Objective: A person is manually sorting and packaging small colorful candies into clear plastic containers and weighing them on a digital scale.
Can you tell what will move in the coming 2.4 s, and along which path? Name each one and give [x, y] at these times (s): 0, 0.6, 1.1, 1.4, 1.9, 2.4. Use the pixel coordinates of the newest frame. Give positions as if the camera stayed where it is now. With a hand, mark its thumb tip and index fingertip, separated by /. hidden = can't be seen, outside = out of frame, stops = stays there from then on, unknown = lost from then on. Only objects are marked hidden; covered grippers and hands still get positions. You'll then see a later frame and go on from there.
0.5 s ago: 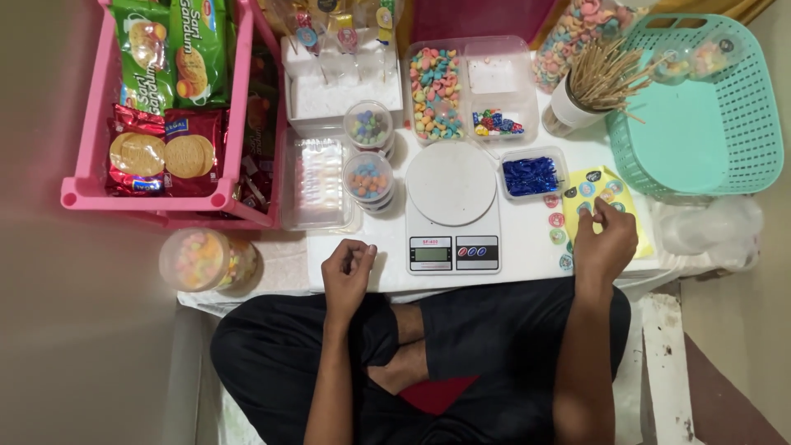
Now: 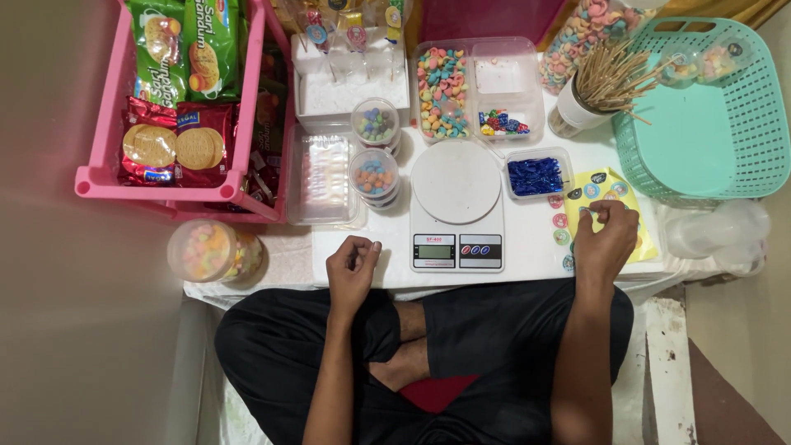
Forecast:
small clear cup of orange and blue candies: [373, 174] [373, 174] [373, 174] [373, 174] [376, 180] [387, 253]
small round blue sticker: hidden [590, 204] [589, 195] [579, 195] [575, 195] [500, 211]
left hand: [377, 245]/[375, 252] [380, 247]/[375, 254] [389, 238]/[363, 230] [398, 202]/[342, 173] [397, 193]/[348, 164] [405, 268]/[367, 238]
right hand: [586, 215]/[594, 207] [589, 207]/[595, 198] [589, 198]/[595, 192] [585, 195]/[590, 189] [582, 195]/[586, 190] [506, 211]/[508, 211]

